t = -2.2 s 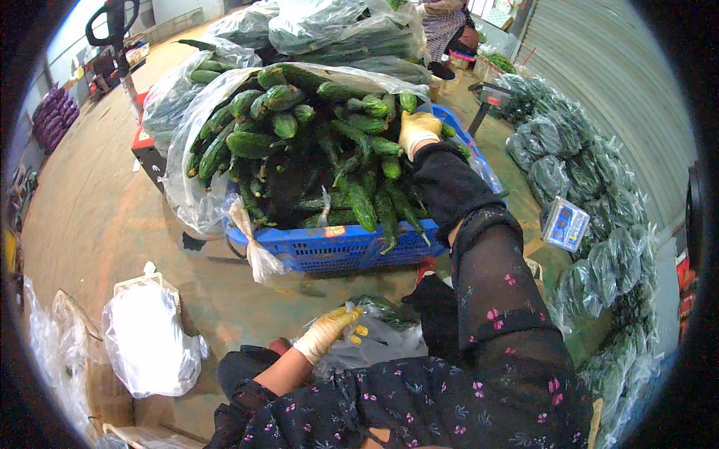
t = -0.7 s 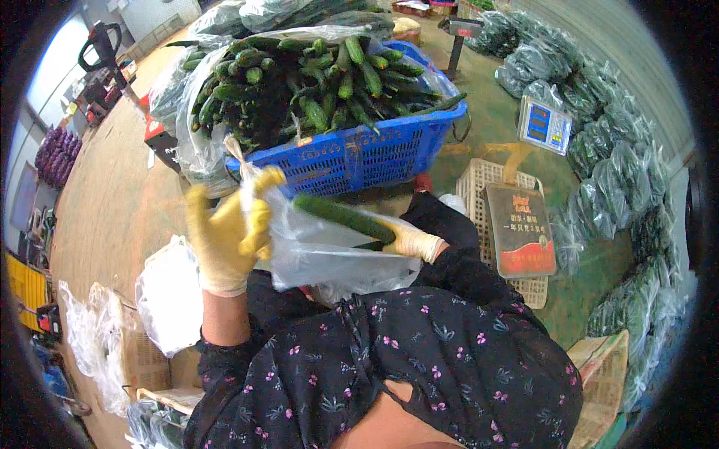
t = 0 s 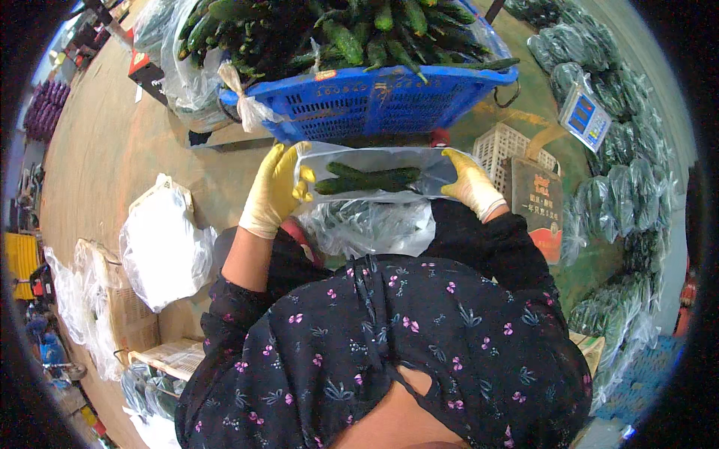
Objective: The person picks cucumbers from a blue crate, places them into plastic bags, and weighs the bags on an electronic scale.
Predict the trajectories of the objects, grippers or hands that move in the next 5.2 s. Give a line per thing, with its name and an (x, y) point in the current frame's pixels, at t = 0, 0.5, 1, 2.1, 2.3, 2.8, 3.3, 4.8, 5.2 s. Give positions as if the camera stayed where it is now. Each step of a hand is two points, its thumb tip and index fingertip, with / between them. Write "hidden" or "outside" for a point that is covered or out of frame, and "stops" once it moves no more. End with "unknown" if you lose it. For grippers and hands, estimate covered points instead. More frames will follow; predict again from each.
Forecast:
clear plastic bag: (371, 174) (378, 197) (396, 180) (389, 201) (386, 198) (386, 197) (399, 232) (398, 186) (388, 182)
green cucumber: (371, 176) (375, 189) (359, 212) hidden hidden hidden hidden hidden hidden
green cucumber: hidden hidden hidden (412, 6) (405, 13) (420, 24) (439, 171) hidden hidden
green cucumber: hidden hidden hidden hidden hidden hidden hidden (405, 12) outside
left hand: (279, 148)/(308, 143) (321, 174)/(331, 172) (326, 175)/(359, 172) (335, 180)/(350, 182) (339, 177)/(353, 178) (340, 173)/(354, 176) (332, 143)/(384, 142) (325, 151)/(372, 150) (322, 152)/(366, 152)
right hand: (447, 186)/(447, 150) (436, 188)/(428, 165) (367, 221)/(364, 201) (428, 23)/(425, 34) (397, 11)/(402, 17) (438, 28)/(425, 39) (402, 210)/(389, 186) (436, 24)/(442, 24) (385, 15)/outside

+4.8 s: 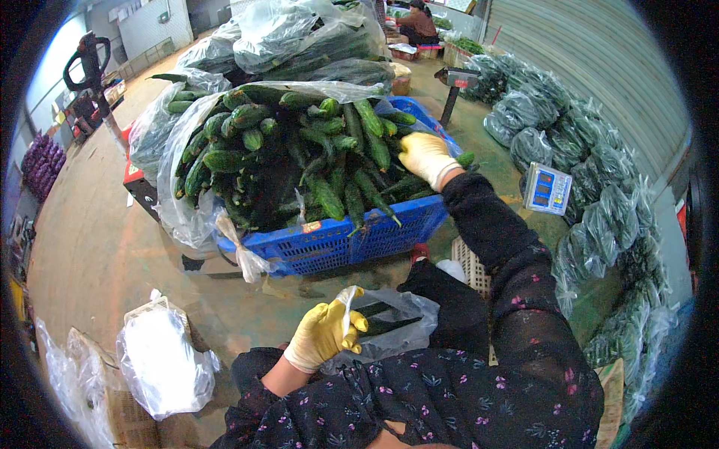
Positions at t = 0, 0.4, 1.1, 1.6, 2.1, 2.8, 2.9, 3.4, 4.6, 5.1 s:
clear plastic bag: (388, 323) (383, 324) (372, 335) (421, 249) (516, 265) (505, 300) (505, 300) (519, 300) hidden (504, 297)
green cucumber: (374, 146) (356, 124) (396, 286) (488, 293) hidden hidden hidden hidden hidden hidden
long curved cucumber: hidden hidden hidden hidden hidden hidden hidden hidden (415, 137) (451, 160)
left hand: (322, 303)/(361, 294) (319, 303)/(355, 294) (278, 306)/(344, 279) (326, 233)/(414, 199) (531, 207)/(535, 225) (518, 280)/(515, 279) (517, 282)/(515, 280) (512, 292)/(509, 290) (373, 272)/(393, 275) (374, 273)/(395, 277)
right hand: (402, 153)/(408, 151) (356, 148)/(357, 130) (383, 330)/(365, 307) (531, 261)/(529, 248) (574, 287)/(580, 277) (562, 319)/(579, 303) (560, 320)/(573, 306) (535, 318)/(539, 303) (420, 146)/(421, 133) (482, 159)/(482, 162)

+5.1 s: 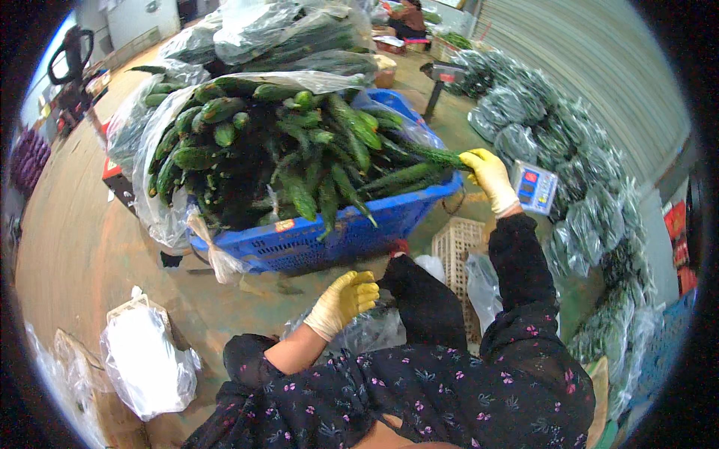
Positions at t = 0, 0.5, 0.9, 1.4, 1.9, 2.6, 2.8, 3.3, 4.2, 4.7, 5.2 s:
clear plastic bag: (483, 290) (483, 290) (483, 290) (501, 293) (494, 281) (499, 286) (497, 294) (494, 294) (502, 296) (495, 300) (507, 305)
long curved cucumber: (433, 156) (528, 212) (592, 317) (499, 283) (497, 272) (494, 278) (493, 281) (550, 302) (474, 278) (531, 308) (596, 330)
left hand: (350, 272)/(372, 276) (393, 293)/(407, 296) (484, 304)/(473, 293) (518, 265)/(519, 266) (505, 263)/(503, 264) (513, 265)/(512, 266) (509, 267)/(508, 267) (512, 274)/(509, 275) (508, 273)/(510, 271) (507, 285)/(506, 283) (488, 295)/(486, 291)
right hand: (464, 156)/(465, 160) (553, 276)/(536, 266) (573, 320)/(579, 296) (519, 283)/(515, 272) (514, 291)/(518, 276) (494, 287)/(495, 273) (504, 293)/(505, 280) (542, 311)/(553, 294) (488, 269)/(483, 270) (538, 311)/(541, 302) (596, 339)/(600, 342)

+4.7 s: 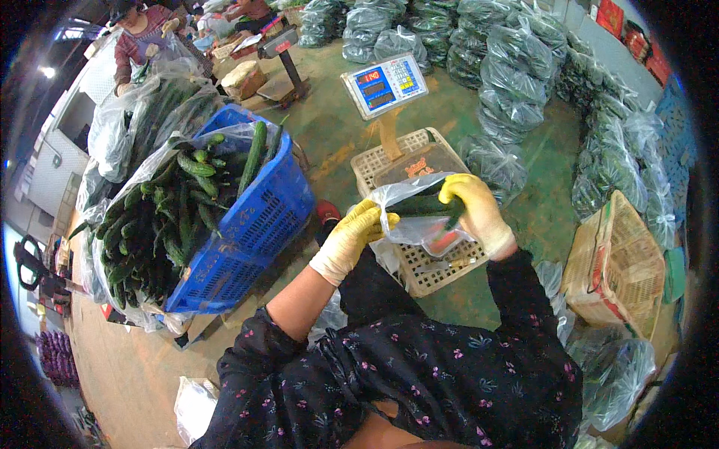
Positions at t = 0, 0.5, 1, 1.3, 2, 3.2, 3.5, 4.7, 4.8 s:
clear plastic bag: (418, 213) (435, 210) stops
clear plastic bag with cucumbers: (329, 317) (329, 317) (329, 317) (329, 317) (329, 317) (311, 315) (315, 317) (259, 316) (263, 316)
long curved cucumber: (438, 207) (511, 200) (320, 250) (288, 258) (275, 294) (308, 237) (316, 248) (303, 302) (305, 313)
left hand: (374, 207)/(386, 200) (361, 228)/(371, 221) (278, 224)/(313, 216) (258, 249)/(276, 244) (257, 277)/(269, 278) (330, 315)/(328, 308) (341, 346)/(321, 324) (280, 298)/(282, 290) (294, 298)/(286, 295)
right hand: (454, 204)/(446, 194) (519, 212)/(531, 212) (336, 295)/(323, 281) (333, 280)/(339, 260) (294, 293)/(315, 304) (325, 252)/(321, 251) (333, 257)/(331, 261) (299, 309)/(304, 311) (298, 322)/(305, 320)

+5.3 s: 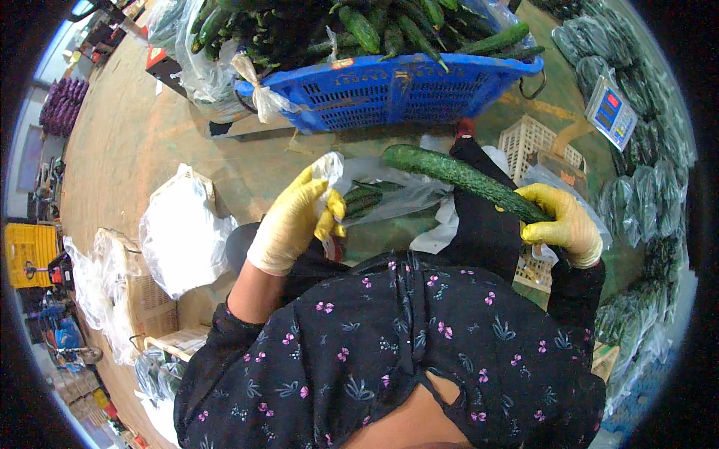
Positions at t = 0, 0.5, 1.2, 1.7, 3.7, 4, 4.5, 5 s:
clear plastic bag with cucumbers: (376, 196) (392, 193) (419, 160) (402, 153) (397, 188) (389, 192) (378, 174) (369, 177)
long curved cucumber: (466, 177) (378, 191) hidden hidden hidden hidden hidden hidden
long slender cucumber: (492, 42) (492, 42) (484, 43) (504, 43) (485, 125) (404, 183) hidden hidden
left hand: (319, 178)/(336, 159) (314, 160)/(338, 136) (317, 146)/(352, 130) (314, 150)/(350, 130) (308, 163)/(345, 138) (303, 165)/(340, 137) (311, 155)/(344, 125) (307, 156)/(338, 125)
right hand: (521, 233)/(508, 206) (398, 184)/(403, 171) (490, 45)/(476, 36) (518, 50)/(506, 36) (571, 137)/(560, 114) (450, 160)/(443, 142) outside outside

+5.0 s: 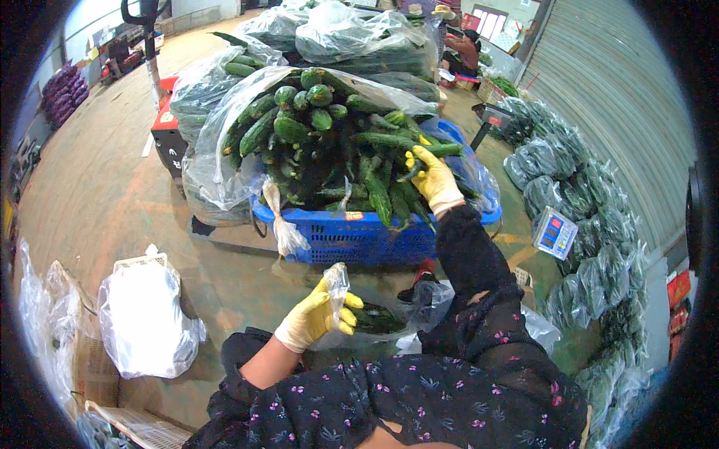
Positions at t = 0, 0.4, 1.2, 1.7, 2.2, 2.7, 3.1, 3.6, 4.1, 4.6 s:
green cucumber: (393, 141) (437, 154) (383, 320) hidden hidden hidden hidden hidden hidden hidden
long green cucumber: hidden (440, 174) (440, 174) (420, 165) (464, 248) (373, 308) hidden hidden hidden hidden
long green cucumber: hidden hidden (424, 148) (424, 148) (424, 148) (424, 148) (411, 145) (423, 141) (464, 257) (368, 311)
left hand: (322, 293)/(344, 269) (316, 295)/(338, 272) (314, 301)/(342, 281) (314, 295)/(338, 270) (321, 295)/(347, 276) (305, 298)/(333, 274) (307, 291)/(332, 266) (307, 286)/(331, 262) (305, 290)/(332, 269) (290, 286)/(325, 268)
right hand: (416, 148)/(417, 139) (472, 162)/(462, 164) (390, 300)/(383, 281) (441, 199)/(440, 172) (395, 303)/(388, 287) (397, 315)/(391, 307) (418, 178)/(428, 156) (425, 153)/(418, 161) (400, 309)/(390, 285) (409, 278)/(402, 271)

